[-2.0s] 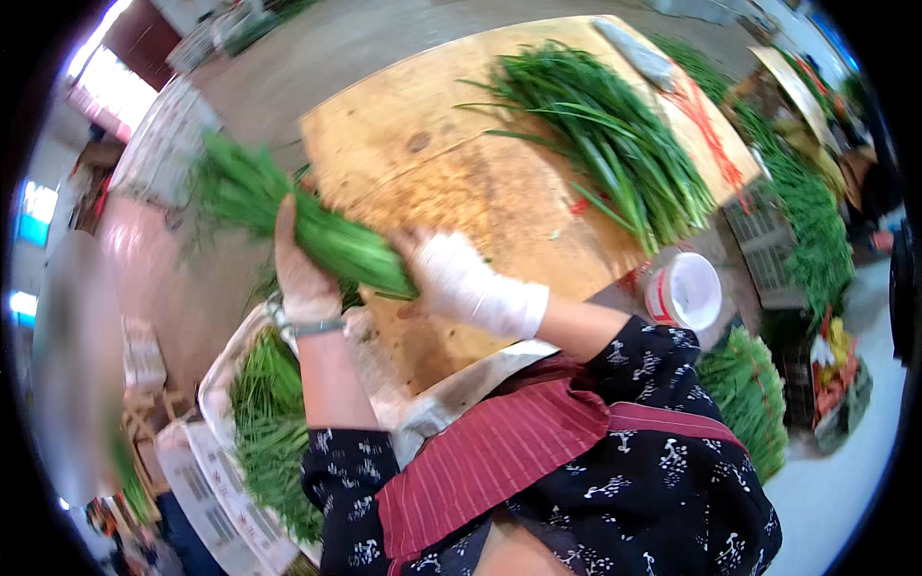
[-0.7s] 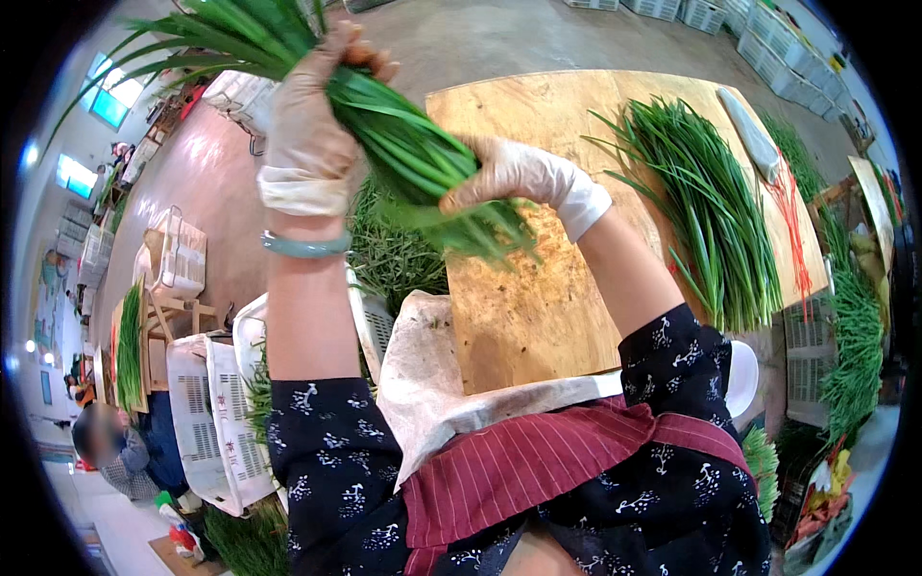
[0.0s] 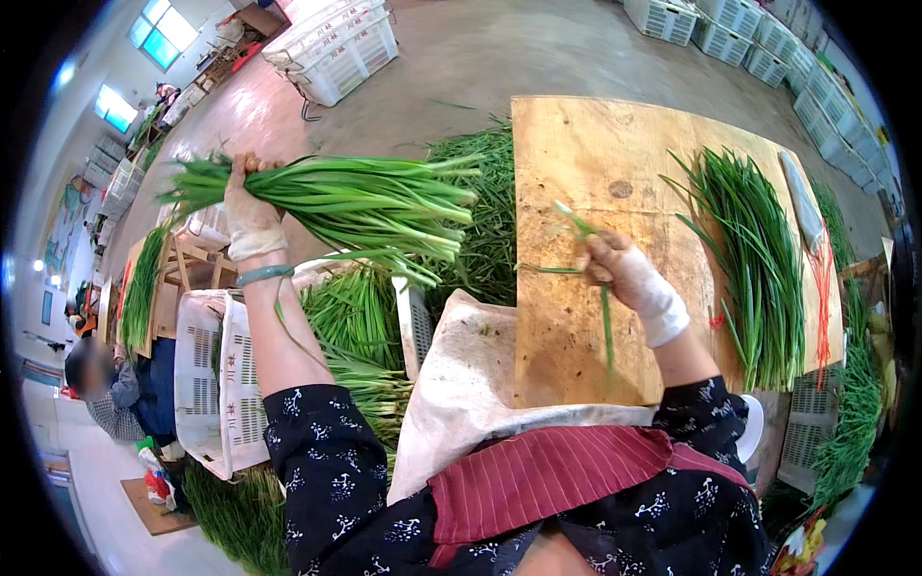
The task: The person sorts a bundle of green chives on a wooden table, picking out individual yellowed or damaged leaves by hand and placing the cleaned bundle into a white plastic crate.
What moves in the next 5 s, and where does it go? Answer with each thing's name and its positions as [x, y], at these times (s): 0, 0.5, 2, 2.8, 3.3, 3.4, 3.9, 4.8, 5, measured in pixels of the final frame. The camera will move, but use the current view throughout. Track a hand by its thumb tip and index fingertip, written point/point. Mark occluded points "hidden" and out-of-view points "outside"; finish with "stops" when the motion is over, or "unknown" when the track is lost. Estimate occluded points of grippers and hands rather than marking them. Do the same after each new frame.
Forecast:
bundle of green chives: [334, 194] [318, 202] [323, 299] [322, 309] [316, 310] [314, 312] [317, 302] [323, 279] [324, 275]
thin chive leaf piece: hidden hidden hidden hidden [514, 123] [519, 132] [542, 175] stops
left hand: [237, 153]/[247, 165] [222, 207]/[232, 205] [236, 306]/[233, 297] [234, 316]/[226, 307] [235, 323]/[230, 312] [234, 324]/[230, 314] [239, 322]/[236, 311] [254, 310]/[257, 292] [258, 307]/[262, 287]
right hand: [589, 237]/[573, 244] [423, 207]/[415, 184] [414, 353]/[408, 336] [418, 293]/[376, 262] [474, 163]/[470, 140] [455, 173]/[455, 139] [385, 256]/[383, 246] [400, 236]/[405, 231] [405, 216]/[409, 216]

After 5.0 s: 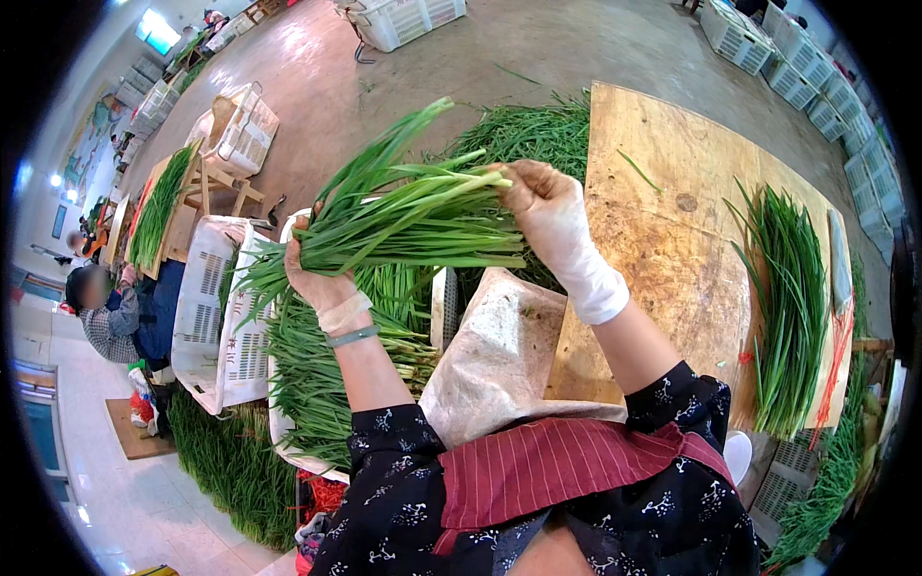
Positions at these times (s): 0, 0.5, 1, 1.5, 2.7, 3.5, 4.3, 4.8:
bundle of green chives: [372, 219] [368, 221] [369, 217] [370, 219] [367, 207] [379, 206] [377, 211] [394, 214]
left hand: [291, 242]/[300, 221] [289, 255]/[294, 237] [288, 255]/[291, 234] [291, 255]/[295, 237] [307, 256]/[305, 237] [324, 248]/[323, 240] [322, 263]/[322, 251] [324, 261]/[323, 239]
right hand: [492, 175]/[492, 176] [531, 161]/[524, 148] [461, 197]/[461, 194] [490, 171]/[488, 156] [465, 213]/[465, 216] [455, 205]/[463, 198] [476, 221]/[464, 225] [570, 162]/[565, 161]

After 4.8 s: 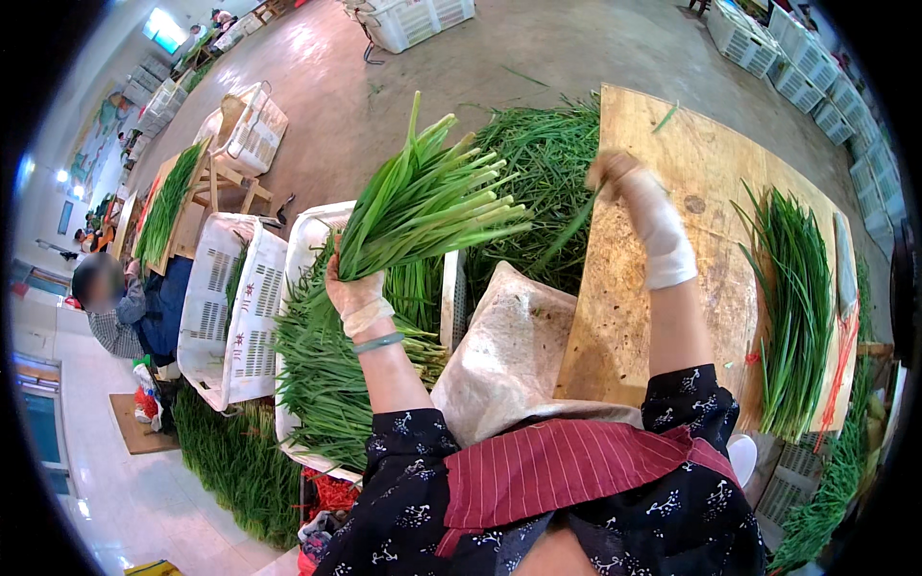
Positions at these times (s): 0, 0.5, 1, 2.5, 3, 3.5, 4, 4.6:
bundle of green chives: [403, 213] [398, 241] [390, 250] [384, 255] [400, 213] [601, 237] stops
left hand: [332, 260]/[332, 237] [322, 252]/[326, 235] [301, 247]/[304, 242] [273, 249]/[277, 242] [304, 195]/[315, 187] [585, 188]/[591, 186] [583, 198]/[590, 192] [570, 202]/[584, 189]
right hand: [580, 163]/[575, 161] [489, 228]/[482, 222] [562, 172]/[555, 159] [580, 198]/[568, 170] [616, 211]/[607, 177] [751, 253]/[770, 213] [684, 285]/[692, 253] [688, 258]/[687, 247]

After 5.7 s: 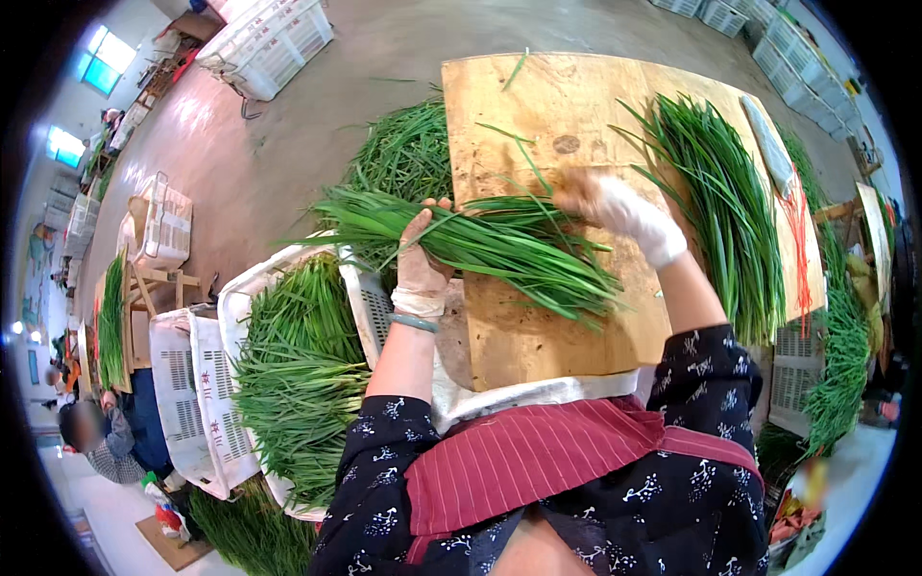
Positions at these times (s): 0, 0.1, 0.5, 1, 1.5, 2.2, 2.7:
bundle of green chives: [464, 240] [464, 239] [457, 215] [550, 181] [414, 170] [581, 87] [619, 183]
left hand: [425, 213]/[429, 204] [424, 213]/[430, 202] [434, 188]/[444, 182] [388, 188]/[380, 181] [440, 182]/[454, 166] [596, 196]/[566, 142] [631, 196]/[644, 198]
right hand: [553, 192]/[561, 157] [556, 225]/[566, 186] [578, 292]/[592, 227] [588, 267]/[582, 274] [498, 269]/[502, 237] [530, 218]/[540, 171] [640, 293]/[672, 226]

